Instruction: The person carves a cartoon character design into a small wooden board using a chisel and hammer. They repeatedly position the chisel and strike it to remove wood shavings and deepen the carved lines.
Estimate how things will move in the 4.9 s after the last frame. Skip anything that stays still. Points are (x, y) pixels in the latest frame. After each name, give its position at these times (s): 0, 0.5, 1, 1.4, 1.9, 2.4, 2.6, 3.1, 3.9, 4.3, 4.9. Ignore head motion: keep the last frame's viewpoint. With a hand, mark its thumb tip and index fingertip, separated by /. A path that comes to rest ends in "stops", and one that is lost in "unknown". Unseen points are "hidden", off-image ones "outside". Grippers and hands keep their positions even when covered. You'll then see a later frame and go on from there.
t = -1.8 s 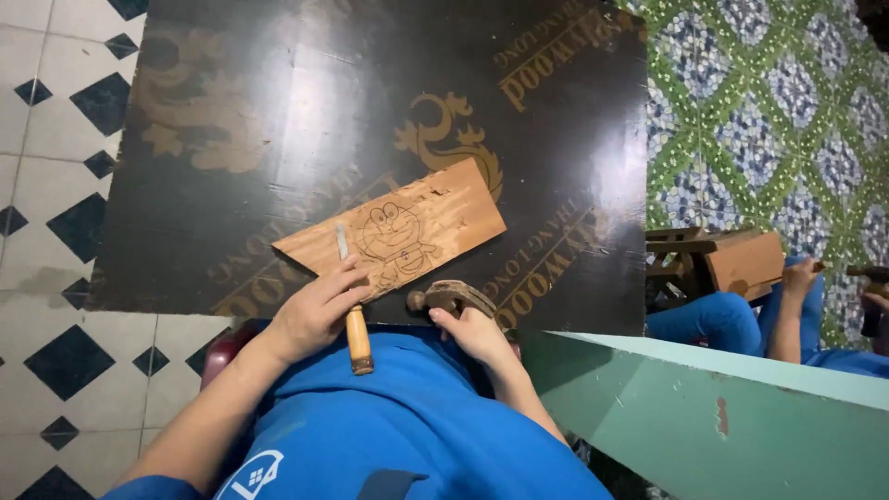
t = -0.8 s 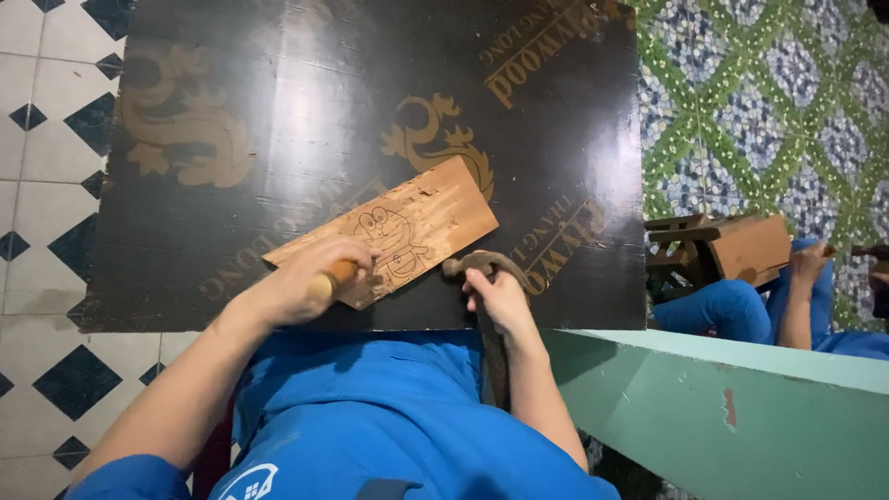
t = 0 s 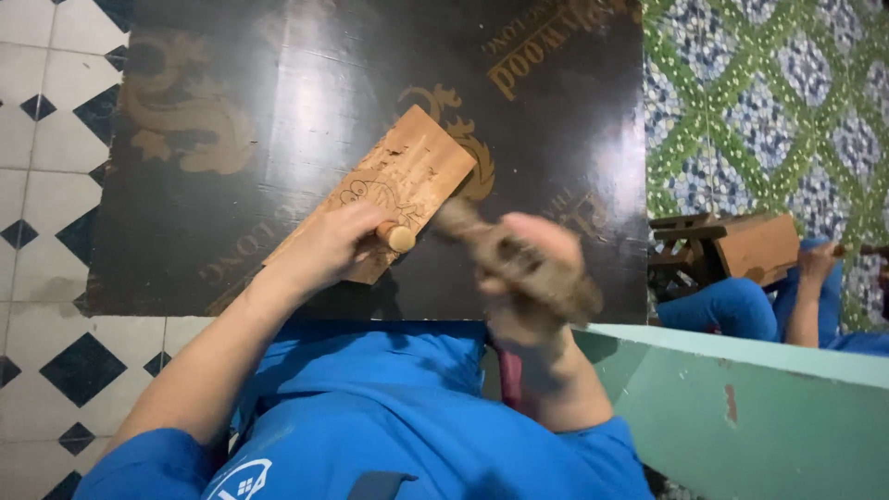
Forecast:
wooden-handled chisel: (386, 232) (354, 192) (358, 197) (367, 198) (374, 203) (368, 224) (312, 209) (316, 200) (326, 203) (327, 204) (322, 172)
claw hammer: (521, 267) (515, 243) (522, 253) (520, 244) (471, 195) (505, 231) (533, 251) (502, 258) (378, 181) (451, 178) (491, 180)
left hand: (382, 240)/(393, 229) (366, 207)/(361, 197) (382, 215)/(370, 209) (388, 218)/(378, 208) (379, 219)/(373, 217) (383, 235)/(379, 222) (328, 217)/(332, 205) (336, 210)/(341, 201) (337, 220)/(347, 215) (346, 213)/(346, 211) (315, 193)/(311, 180)
right hand: (490, 228)/(499, 180) (482, 242)/(491, 206) (493, 256)/(497, 226) (490, 251)/(494, 215) (453, 235)/(464, 199) (445, 242)/(474, 224) (497, 255)/(511, 243) (465, 258)/(481, 246) (329, 201)/(317, 159) (413, 191)/(418, 172) (465, 176)/(471, 191)

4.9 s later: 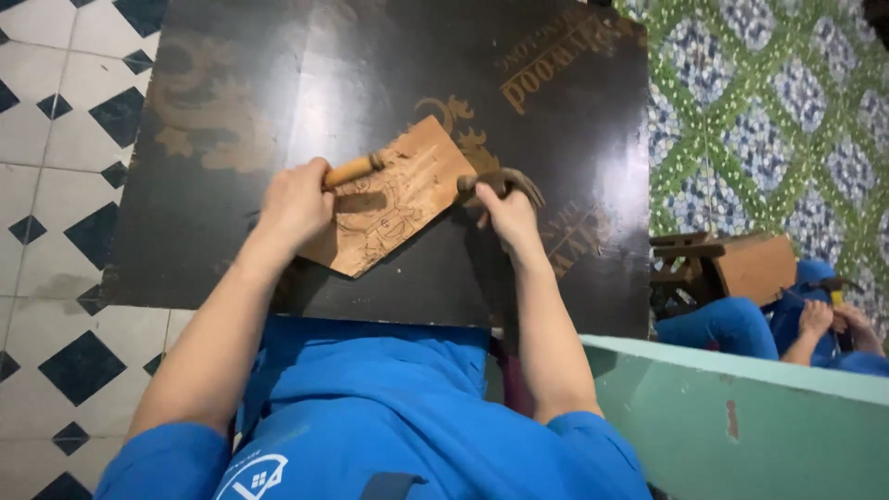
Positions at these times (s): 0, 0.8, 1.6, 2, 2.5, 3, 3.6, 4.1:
wooden-handled chisel: (335, 176) (321, 156) (428, 186) (431, 194) (429, 195) (427, 198) (429, 198) (418, 147)
claw hammer: (500, 189) (547, 274) (543, 241) (543, 243) (541, 244) (539, 240) (538, 135) (557, 245)
wooden board with cartoon drawing: (388, 199) (400, 244) stops
left hand: (328, 197)/(324, 184) (332, 170)/(329, 152) (428, 209)/(433, 181) (429, 215)/(430, 197) (429, 218)/(427, 202) (428, 217)/(429, 201) (427, 220)/(434, 194) (423, 166)/(419, 148)
right hand: (475, 185)/(480, 199) (519, 271)/(521, 307) (506, 243)/(525, 270) (510, 256)/(533, 260) (505, 253)/(524, 266) (508, 239)/(513, 262) (484, 152)/(525, 193) (529, 244)/(545, 284)

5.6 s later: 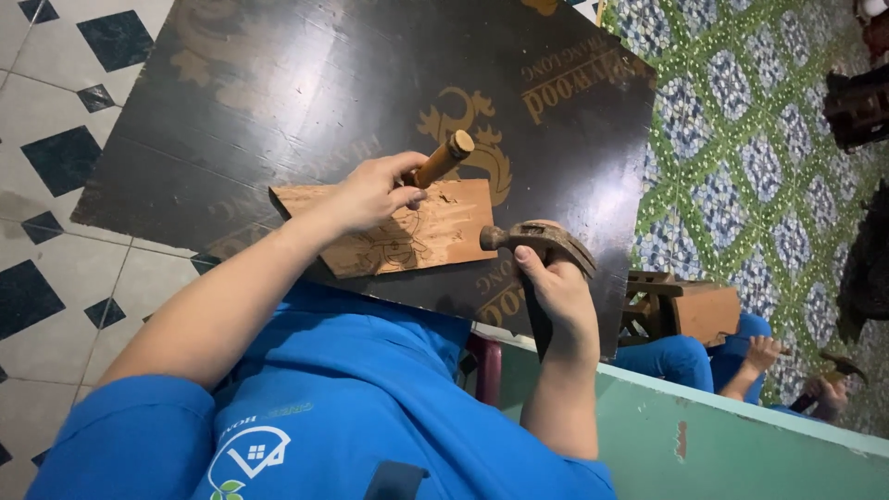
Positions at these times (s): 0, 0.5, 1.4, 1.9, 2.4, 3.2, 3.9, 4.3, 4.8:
wooden-handled chisel: (424, 174) (426, 179) (385, 131) (386, 171) (344, 192) (399, 182) (411, 185) (390, 104) (307, 169)
claw hammer: (540, 244) (544, 238) (552, 250) (518, 276) (499, 290) (505, 286) (531, 136) (516, 262) (449, 299)
left hand: (419, 191)/(437, 170) (420, 195)/(437, 173) (392, 148)/(387, 136) (400, 186)/(401, 162) (359, 211)/(358, 187) (403, 195)/(410, 173) (412, 203)/(414, 196) (398, 112)/(390, 115) (320, 163)/(328, 155)
right hand: (517, 248)/(526, 295) (507, 237)/(509, 246) (527, 237)/(537, 255) (486, 262)/(495, 304) (479, 292)/(479, 279) (484, 293)/(486, 279) (489, 144)/(505, 175) (497, 257)/(495, 288) (421, 300)/(427, 279)

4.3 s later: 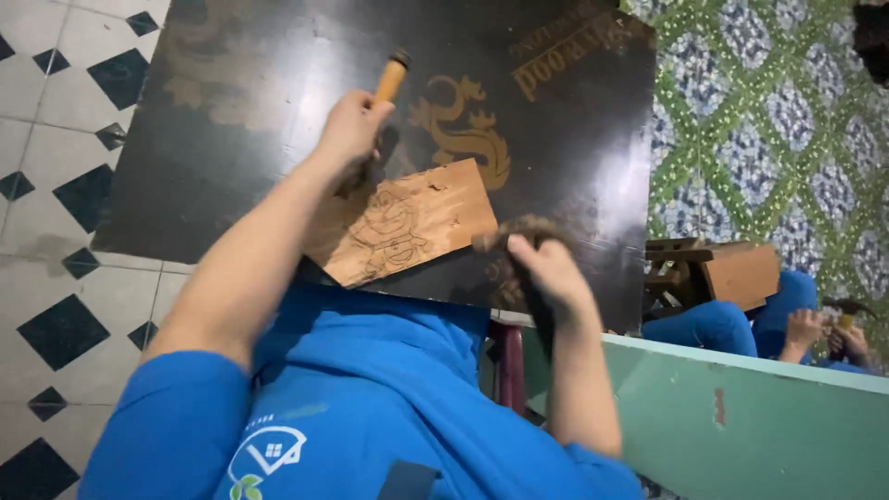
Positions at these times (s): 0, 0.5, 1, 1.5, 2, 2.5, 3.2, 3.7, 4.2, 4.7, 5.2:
wooden-handled chisel: (382, 101) (305, 174) (352, 255) (408, 305) (361, 287) (324, 244) (363, 281) (369, 279) (371, 283) (374, 285) (315, 213)
claw hammer: (525, 242) (461, 286) (466, 289) (552, 294) (527, 295) (484, 223) (412, 162) (440, 354) (431, 381) (444, 366) (502, 323)
left hand: (390, 108)/(384, 112) (316, 167)/(324, 159) (349, 261)/(370, 230) (407, 303)/(431, 297) (377, 305)/(385, 271) (351, 246)/(344, 232) (375, 292)/(373, 260) (379, 297)/(374, 258) (384, 280)/(379, 264) (388, 283)/(383, 268) (333, 220)/(330, 195)
right hand: (505, 239)/(507, 271) (433, 289)/(438, 269) (440, 290)/(448, 267) (532, 292)/(541, 268) (506, 296)/(512, 270) (438, 237)/(444, 201) (372, 201)/(357, 145) (409, 299)/(414, 295) (373, 393)/(374, 383) (384, 378)/(399, 372) (480, 340)/(472, 293)

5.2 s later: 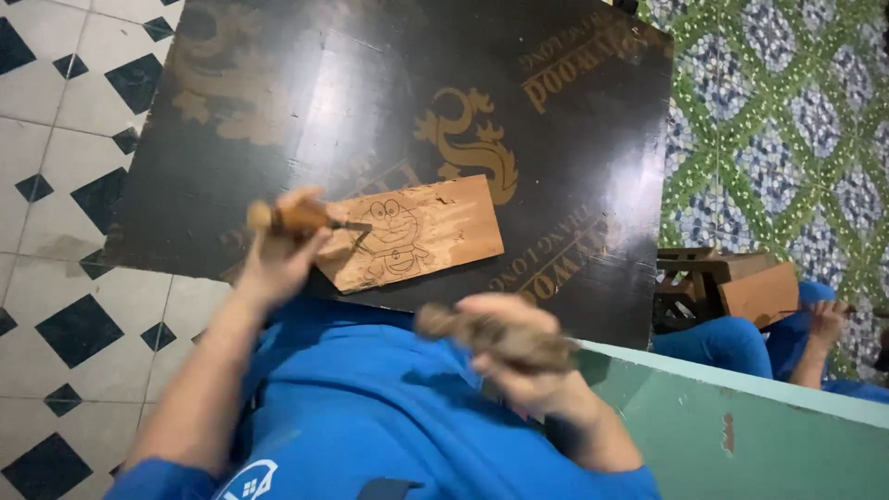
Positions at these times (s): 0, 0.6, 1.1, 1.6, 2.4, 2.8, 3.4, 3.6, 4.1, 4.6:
wooden-handled chisel: (314, 221) (334, 174) (348, 172) (344, 169) (308, 172) (328, 174) (334, 187) (339, 192) (287, 202) (333, 227)
claw hammer: (497, 342) (556, 263) (555, 260) (472, 104) (458, 102) (526, 190) (319, 67) (277, 65) (490, 179) (550, 245)
left hand: (332, 228)/(329, 203) (351, 201)/(355, 157) (352, 194)/(354, 158) (350, 190)/(350, 164) (326, 178)/(313, 160) (338, 191)/(332, 161) (343, 203)/(342, 189) (349, 214)/(337, 183) (308, 201)/(288, 195) (358, 229)/(353, 228)
right hand: (474, 359)/(467, 309) (519, 269)/(537, 221) (519, 265)/(536, 221) (406, 134)/(412, 91) (428, 90)/(447, 122) (502, 191)/(493, 181) (252, 131)/(264, 90) (208, 110)/(236, 91) (448, 187)/(436, 173) (523, 253)/(519, 228)

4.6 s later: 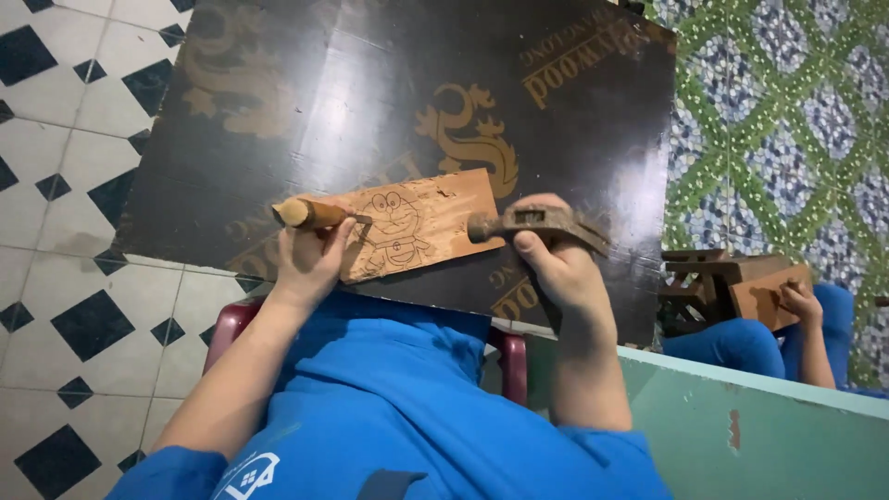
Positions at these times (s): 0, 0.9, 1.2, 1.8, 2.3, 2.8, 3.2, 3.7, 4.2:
wooden-handled chisel: (329, 215) (334, 177) (335, 176) (264, 178) (330, 186) (346, 177) (339, 199) (341, 201) (312, 165)
claw hammer: (539, 228) (324, 51) (284, 26) (536, 217) (536, 273) (528, 201) (335, 90) (333, 120) (480, 161)
left hand: (354, 217)/(349, 216) (351, 189)/(332, 178) (351, 195)/(325, 164) (274, 173)/(276, 173) (345, 196)/(324, 178) (365, 189)/(338, 171) (360, 212)/(340, 197) (361, 206)/(341, 190) (321, 177)/(310, 146)
right hand: (512, 236)/(510, 212) (242, 69)/(284, 104) (231, 44)/(289, 84) (491, 216)/(521, 258) (516, 273)/(519, 304) (478, 216)/(488, 201) (259, 113)/(300, 113) (259, 142)/(279, 131) (427, 174)/(449, 181)

